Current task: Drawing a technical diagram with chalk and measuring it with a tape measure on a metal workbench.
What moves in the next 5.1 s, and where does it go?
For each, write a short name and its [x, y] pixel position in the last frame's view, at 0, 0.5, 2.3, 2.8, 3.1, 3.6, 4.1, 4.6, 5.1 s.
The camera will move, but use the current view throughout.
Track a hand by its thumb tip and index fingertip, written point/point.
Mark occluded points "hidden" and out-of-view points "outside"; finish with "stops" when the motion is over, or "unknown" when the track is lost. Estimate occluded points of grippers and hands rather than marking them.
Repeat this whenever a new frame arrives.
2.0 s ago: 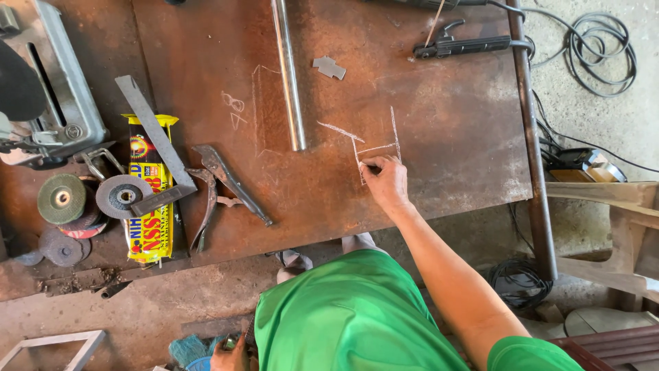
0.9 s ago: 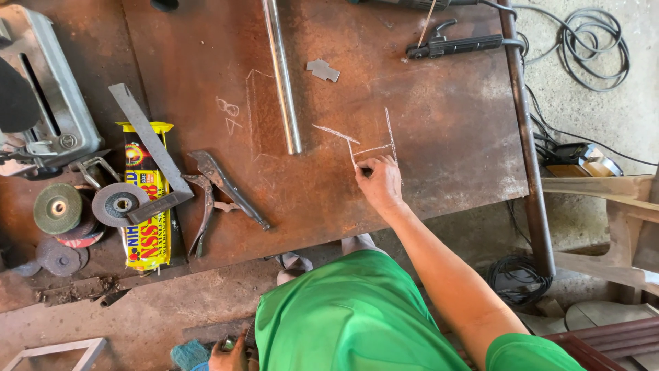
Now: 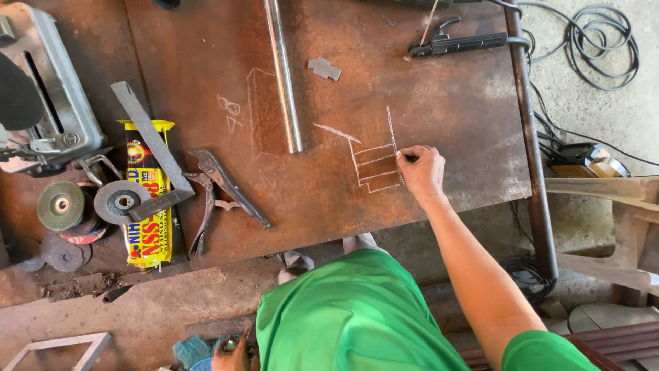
small white chalk piece: [398, 154] [342, 171] hidden hidden hidden [314, 190] stops
black tape measure with yellow blade: hidden hidden hidden hidden hidden [387, 309] [383, 287] [388, 259] [394, 245]
curved steel pipe elbow: [231, 345] [233, 249] hidden hidden hidden [228, 133] stops
left hand: [244, 333]/[230, 347] [258, 243]/[235, 237] unknown
right hand: [402, 158]/[403, 154] [343, 174]/[345, 168] [512, 295]/[515, 286] [572, 340]/[573, 330] [558, 319]/[556, 312] [502, 276]/[498, 261] [390, 313]/[385, 269] [392, 281]/[381, 245] [410, 268]/[386, 220]

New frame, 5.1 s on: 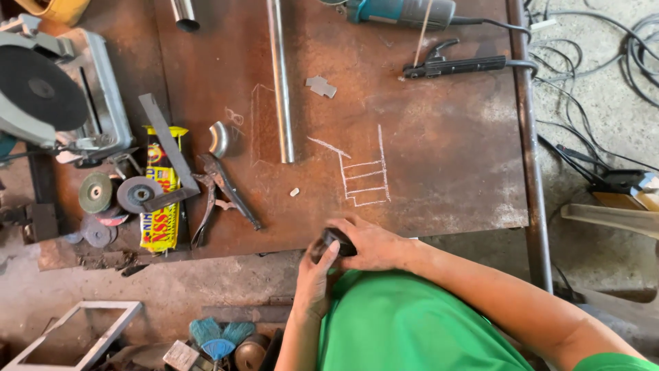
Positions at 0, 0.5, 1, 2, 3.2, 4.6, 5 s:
small white chalk piece: [295, 192] [296, 191] [393, 161] [407, 184] [406, 191] [399, 179] [407, 177]
black tape measure with yellow blade: [335, 245] [267, 287] [263, 280] [271, 270] [278, 265] stops
left hand: [331, 248]/[330, 237] [243, 287]/[265, 278] [240, 278]/[261, 272] [248, 266]/[269, 262] [254, 259]/[276, 256] stops
right hand: [340, 266]/[330, 222] [297, 191]/[295, 193] [397, 166]/[397, 161] [412, 187]/[411, 182] [410, 195]/[412, 195] [405, 182]/[406, 181] [412, 180]/[413, 180]

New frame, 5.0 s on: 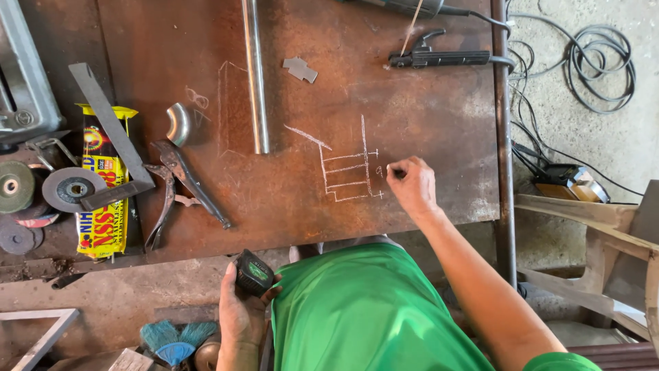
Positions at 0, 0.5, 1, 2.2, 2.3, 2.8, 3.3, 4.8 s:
small white chalk piece: [388, 168] [396, 164] [397, 167] [401, 166] [403, 168] [418, 168] [426, 164] [426, 164]
black tape measure with yellow blade: [253, 273] [255, 273] [256, 270] [258, 271] [258, 272] [263, 265] [316, 234] [381, 234]
left hand: [228, 269]/[251, 263] [229, 269]/[250, 259] [230, 265]/[253, 260] [233, 266]/[253, 258] [233, 267]/[252, 257] [240, 259]/[258, 251] [295, 228]/[305, 220] [269, 236]/[263, 236]
right hand: [392, 171]/[393, 170] [398, 169]/[400, 165] [400, 172]/[402, 168] [405, 170]/[406, 168] [405, 171]/[406, 171] [423, 170]/[422, 168] [319, 256]/[310, 212] [371, 247]/[369, 234]

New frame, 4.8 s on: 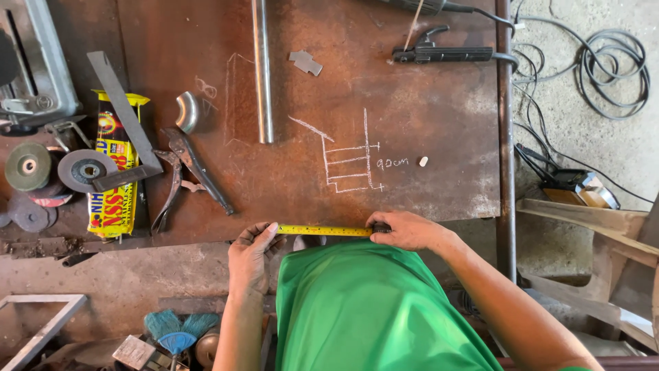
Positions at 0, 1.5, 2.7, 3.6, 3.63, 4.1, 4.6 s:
black tape measure with yellow blade: [382, 228] [429, 209] [441, 165] [441, 165] [440, 164] [439, 169] [444, 170]
left hand: [273, 225]/[267, 226] [207, 207]/[200, 210] [257, 187]/[251, 186] [232, 187]/[230, 188] [232, 187]/[231, 187] [258, 189]/[253, 188] [272, 195]/[265, 194]
right hand: [371, 240]/[371, 228] [422, 220]/[415, 211] [428, 170]/[428, 167] [429, 172]/[428, 166] [429, 172]/[428, 166] [427, 174]/[427, 171] [432, 177]/[432, 174]

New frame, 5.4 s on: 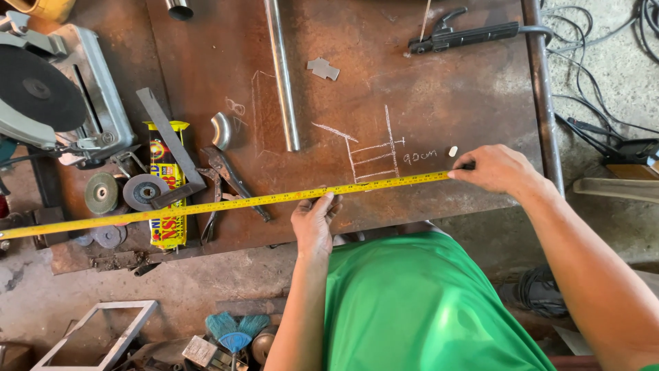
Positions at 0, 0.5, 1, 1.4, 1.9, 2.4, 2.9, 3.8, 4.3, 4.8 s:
black tape measure with yellow blade: [466, 167] [475, 166] [477, 168] [478, 167] [478, 169] [466, 183] [461, 189] [457, 193] [462, 190] [464, 185]
left hand: [331, 195]/[324, 194] [321, 195]/[317, 188] [323, 195]/[320, 186] [322, 195]/[320, 189] [323, 195]/[321, 191] [333, 205]/[327, 203] [337, 210]/[332, 208] [339, 212]/[334, 206] [336, 209]/[331, 206] [329, 205]/[326, 203]
right hand: [453, 176]/[456, 172] [461, 176]/[469, 173] [464, 176]/[472, 173] [464, 177]/[472, 173] [464, 179]/[471, 175] [452, 192]/[455, 188] [445, 200]/[451, 195] [443, 201]/[446, 199] [450, 199]/[454, 197] [454, 194]/[453, 191]

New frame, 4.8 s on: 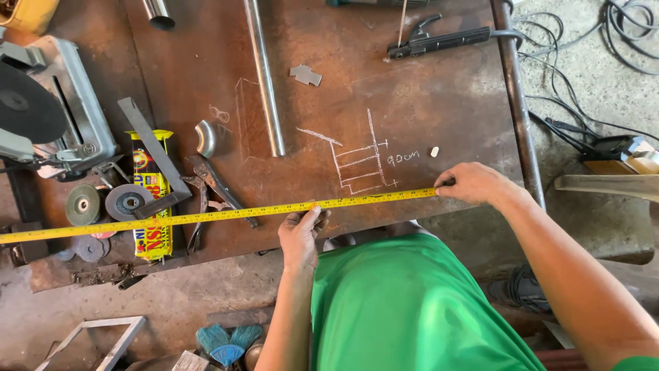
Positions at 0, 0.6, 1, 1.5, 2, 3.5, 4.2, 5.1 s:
small white chalk piece: [435, 151] [435, 151] [435, 151] [435, 151] [435, 151] [426, 160] [357, 200] [350, 192]
black tape measure with yellow blade: [448, 183] [444, 182] [456, 179] [452, 175] [447, 175] [280, 278] [269, 278] [226, 284]
left hand: [317, 209]/[314, 207] [316, 207]/[312, 207] [303, 210]/[299, 209] [302, 205]/[296, 205] [332, 200]/[324, 196] [244, 258]/[254, 254] [236, 255]/[244, 251] [204, 242]/[215, 238]
right hand: [439, 192]/[438, 190] [435, 190]/[434, 189] [447, 188]/[445, 187] [443, 183]/[442, 183] [437, 183]/[436, 183] [431, 163]/[437, 163] [358, 207]/[363, 202] [350, 199]/[355, 195]

